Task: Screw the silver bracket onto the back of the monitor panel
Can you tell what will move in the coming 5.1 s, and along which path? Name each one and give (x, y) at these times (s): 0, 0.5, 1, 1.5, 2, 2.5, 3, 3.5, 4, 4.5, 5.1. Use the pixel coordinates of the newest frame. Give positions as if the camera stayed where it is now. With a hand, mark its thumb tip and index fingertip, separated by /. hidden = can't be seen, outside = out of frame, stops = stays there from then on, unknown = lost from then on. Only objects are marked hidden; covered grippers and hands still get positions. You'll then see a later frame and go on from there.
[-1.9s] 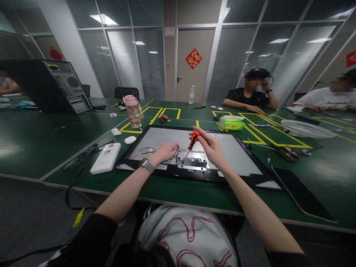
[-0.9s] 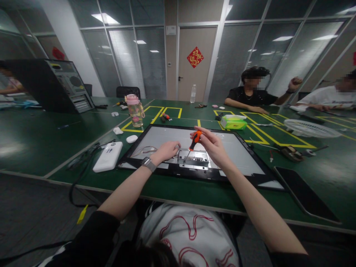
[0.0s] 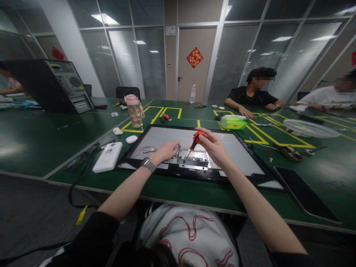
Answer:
orange and black screwdriver: (193, 145) (193, 144) (193, 144) (193, 145) (194, 146) (193, 146) (193, 145) (195, 146) (195, 145) (200, 139) (203, 143)
right hand: (199, 136)/(195, 129) (200, 136)/(195, 129) (198, 137)/(194, 129) (197, 138)/(193, 131) (199, 136)/(195, 131) (199, 137)/(194, 129) (196, 139)/(193, 130) (196, 139)/(195, 136) (198, 137)/(195, 131) (200, 137)/(204, 122) (200, 138)/(200, 128)

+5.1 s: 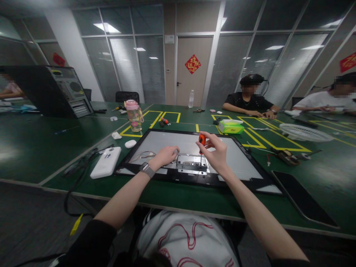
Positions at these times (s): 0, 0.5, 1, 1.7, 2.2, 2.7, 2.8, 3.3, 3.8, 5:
right hand: (199, 143)/(199, 133) (199, 142)/(199, 135) (206, 136)/(202, 136) (205, 138)/(202, 135) (209, 138)/(202, 132) (209, 138)/(203, 133) (207, 138)/(203, 134) (212, 135)/(206, 132) (210, 134)/(204, 133) (208, 137)/(202, 133)

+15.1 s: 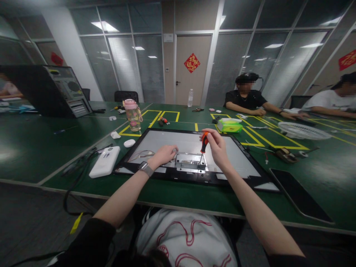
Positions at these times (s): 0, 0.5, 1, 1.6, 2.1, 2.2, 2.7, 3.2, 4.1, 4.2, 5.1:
orange and black screwdriver: (204, 147) (202, 148) (201, 147) (202, 148) (201, 147) (202, 148) (202, 146) (204, 147) (202, 143) (201, 144) (191, 148)
right hand: (207, 133)/(202, 132) (207, 133)/(200, 133) (204, 135)/(198, 130) (201, 138)/(198, 133) (199, 139)/(198, 132) (198, 139)/(199, 135) (205, 135)/(199, 129) (202, 137)/(201, 136) (202, 139)/(202, 128) (202, 138)/(204, 128) (192, 144)/(192, 133)

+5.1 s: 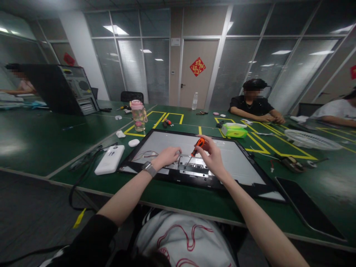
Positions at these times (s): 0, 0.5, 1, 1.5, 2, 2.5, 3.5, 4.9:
right hand: (197, 147)/(197, 136) (200, 145)/(194, 136) (201, 143)/(197, 136) stops

